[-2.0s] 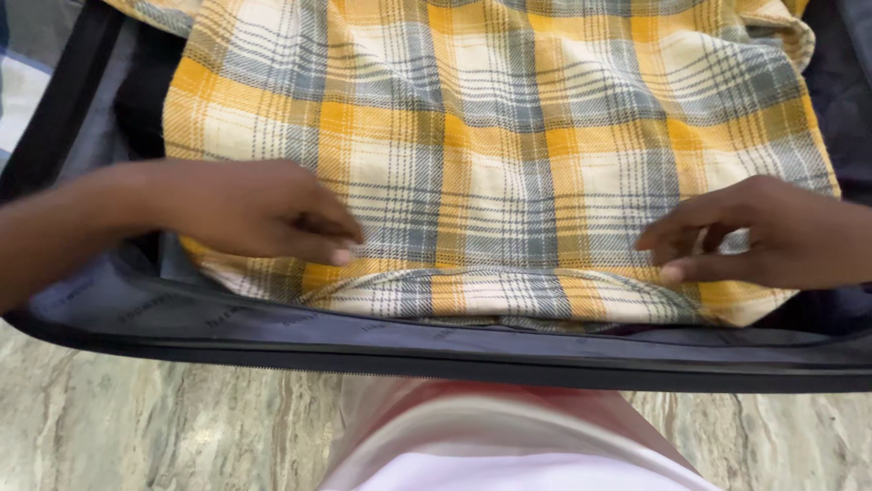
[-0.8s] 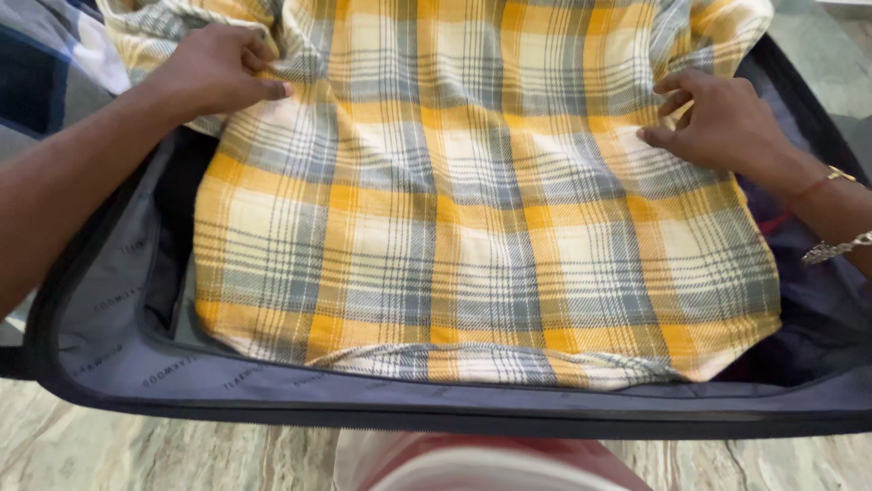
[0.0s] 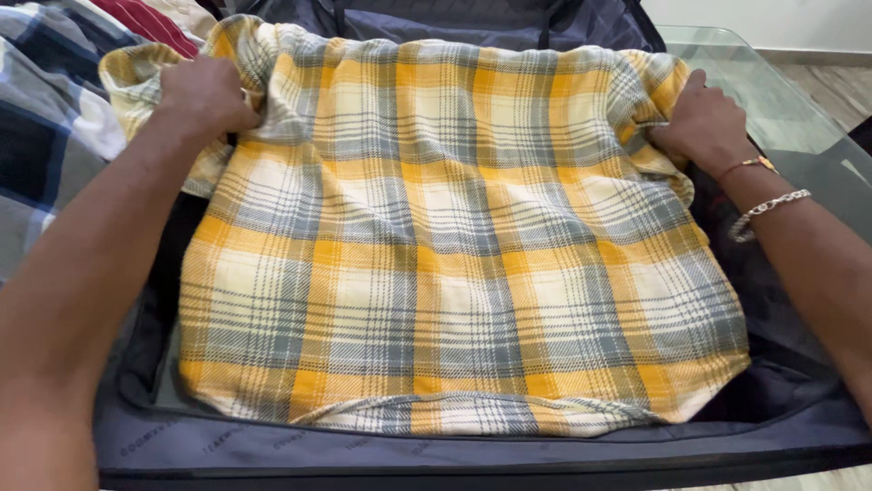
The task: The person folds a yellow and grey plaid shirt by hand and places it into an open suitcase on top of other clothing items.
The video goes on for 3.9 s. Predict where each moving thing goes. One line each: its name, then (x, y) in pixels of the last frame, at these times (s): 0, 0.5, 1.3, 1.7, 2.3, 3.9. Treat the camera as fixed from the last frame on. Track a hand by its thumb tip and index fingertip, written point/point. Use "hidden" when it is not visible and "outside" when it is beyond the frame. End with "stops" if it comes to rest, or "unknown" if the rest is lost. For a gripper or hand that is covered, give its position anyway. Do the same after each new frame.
left hand: (258, 123)/(222, 99) (206, 59)/(165, 31) (507, 154)/(533, 87) (512, 111)/(517, 31) (627, 97)/outside outside
right hand: (652, 135)/(707, 77) (741, 50)/(746, 17) (767, 1)/(745, 6) outside (726, 3)/outside (573, 158)/(601, 139)

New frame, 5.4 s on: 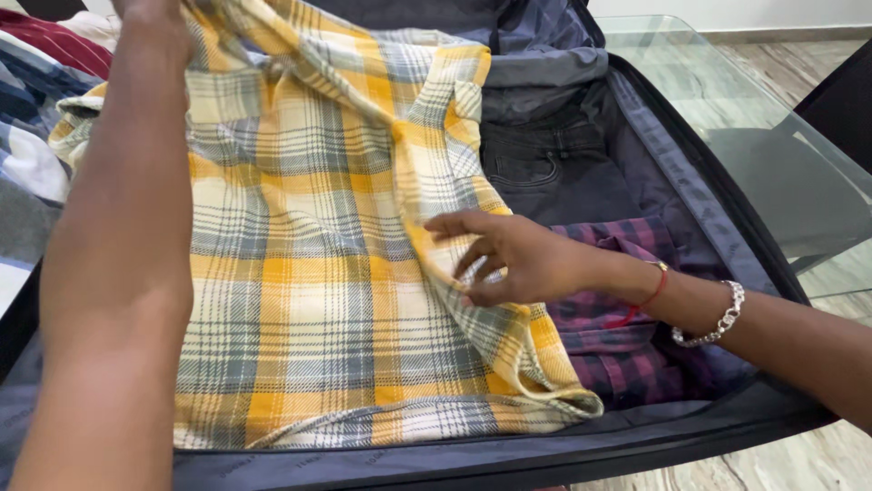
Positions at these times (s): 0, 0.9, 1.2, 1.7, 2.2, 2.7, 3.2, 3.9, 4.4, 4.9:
yellow and grey plaid shirt: (347, 225) (333, 232) (335, 236) (336, 239) (335, 233) (337, 234) (335, 231) (336, 229) (350, 221) (305, 224)
left hand: (198, 13)/(173, 6) (111, 58)/(80, 44) (206, 55)/(181, 36) (416, 205)/(394, 206) (421, 161)/(403, 171) (384, 183)/(382, 150) (361, 112)/(341, 98) (392, 43)/(363, 27) (401, 25)/(384, 17) unknown
right hand: (466, 302)/(427, 226) (501, 380)/(427, 343) (515, 399)/(438, 365) (488, 389)/(450, 354) (483, 395)/(463, 373) (477, 404)/(461, 365) (477, 345)/(460, 319) (474, 344)/(455, 318) (482, 231)/(471, 203) (469, 73)/(480, 64)

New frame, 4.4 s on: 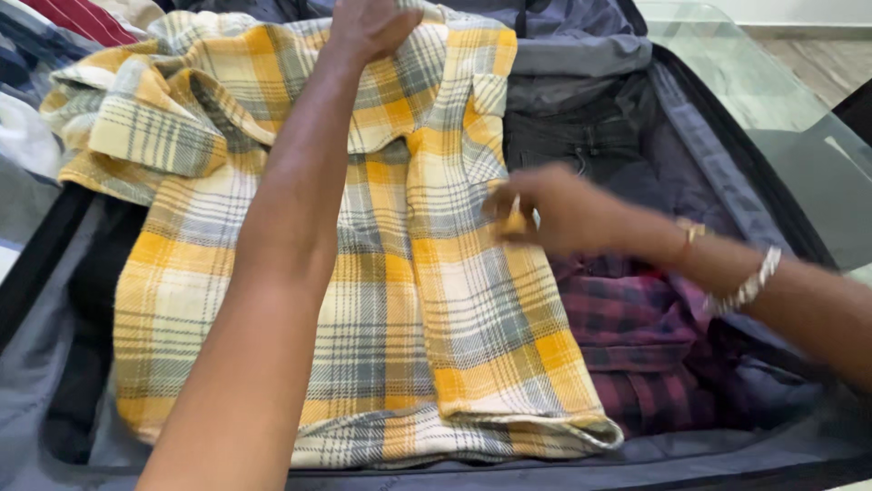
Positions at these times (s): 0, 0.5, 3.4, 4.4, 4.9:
yellow and grey plaid shirt: (354, 221) (306, 224) (329, 220) (329, 229) (332, 229)
right hand: (498, 246)/(487, 213) (488, 70)/(500, 60) (476, 82)/(487, 78) (480, 89)/(481, 96) (469, 141)/(511, 77)

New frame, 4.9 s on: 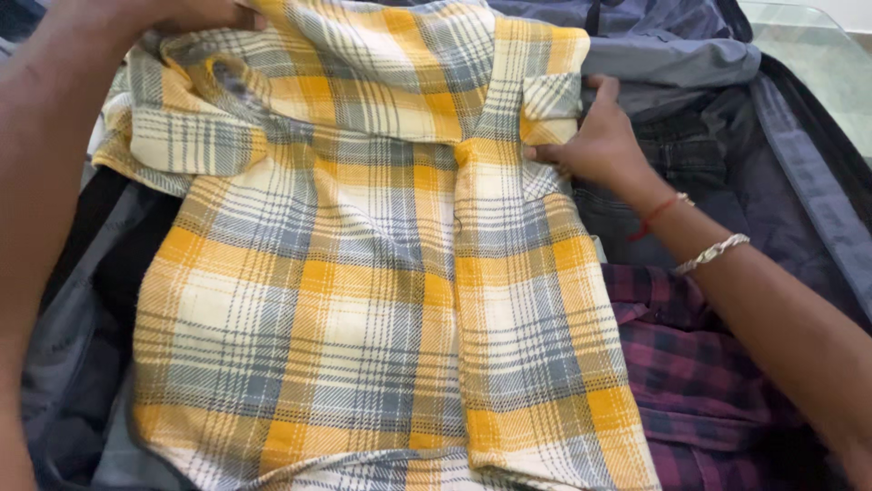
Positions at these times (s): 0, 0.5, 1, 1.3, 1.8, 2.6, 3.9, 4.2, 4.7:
left hand: (254, 26)/(220, 12) (229, 18)/(205, 22) (278, 68)/(256, 50) (322, 98)/(325, 67) (396, 118)/(407, 124) (470, 56)/(512, 12) (581, 83)/(564, 14) (594, 82)/(564, 20) (491, 239)/(495, 192)
right hand: (530, 152)/(585, 81) (509, 248)/(511, 186) (499, 288)/(475, 209) (447, 205)/(447, 184) (433, 123)/(426, 135) (545, 193)/(533, 172) (588, 267)/(540, 214) (565, 235)/(547, 231) (587, 226)/(591, 156)

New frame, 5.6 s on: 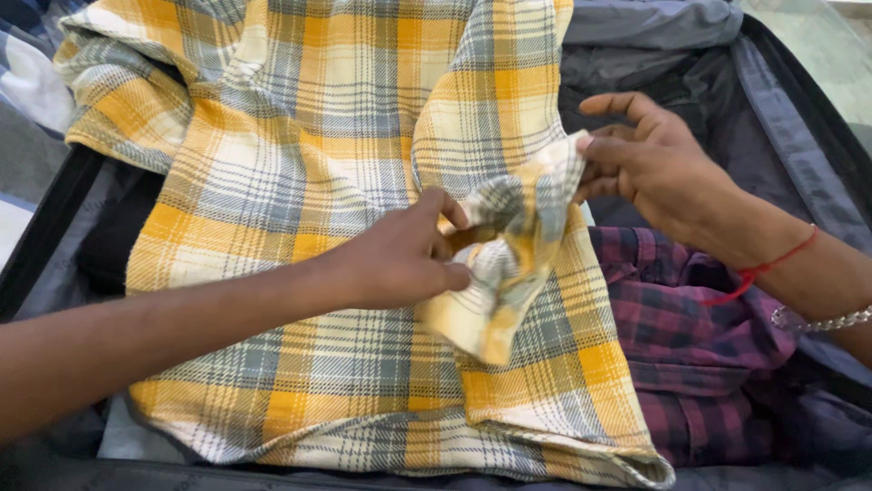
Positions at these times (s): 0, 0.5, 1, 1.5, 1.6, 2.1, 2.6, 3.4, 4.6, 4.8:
left hand: (465, 285)/(460, 233) (503, 296)/(475, 253) (458, 205)/(445, 173) (465, 259)/(457, 163) (469, 264)/(461, 172) (475, 261)/(456, 172) (472, 272)/(455, 179) (449, 440)/(459, 348) outside/(468, 479) outside/(462, 482)
right hand: (586, 141)/(584, 114) (545, 232)/(541, 170) (576, 234)/(533, 191) (573, 247)/(554, 168) (567, 282)/(553, 210) (540, 374)/(516, 342) (586, 441)/(517, 374) (574, 411)/(532, 351) (659, 490)/(652, 469) outside/(713, 466)

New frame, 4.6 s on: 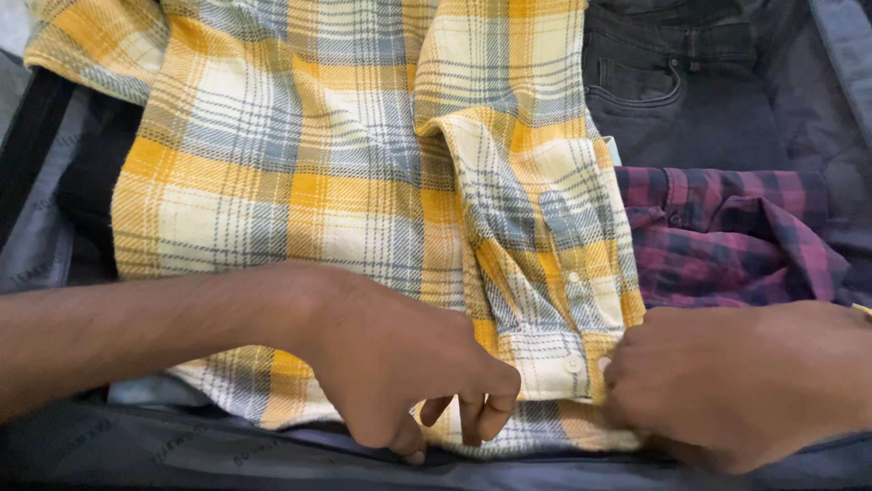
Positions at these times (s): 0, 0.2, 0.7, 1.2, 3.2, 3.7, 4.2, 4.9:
yellow and grey plaid shirt: (365, 147) (362, 147) (364, 139) (377, 133) (378, 150) (366, 135) stops
left hand: (408, 462)/(479, 435) (405, 463)/(473, 438) (456, 284)/(509, 261) (471, 117)/(458, 99) outside unknown
right hand: (674, 449)/(668, 428) (725, 453)/(733, 427) (614, 397)/(566, 333) (562, 162)/(559, 115) (567, 143)/(591, 78) (569, 147)/(597, 67) (543, 175)/(535, 92) (511, 246)/(507, 156)

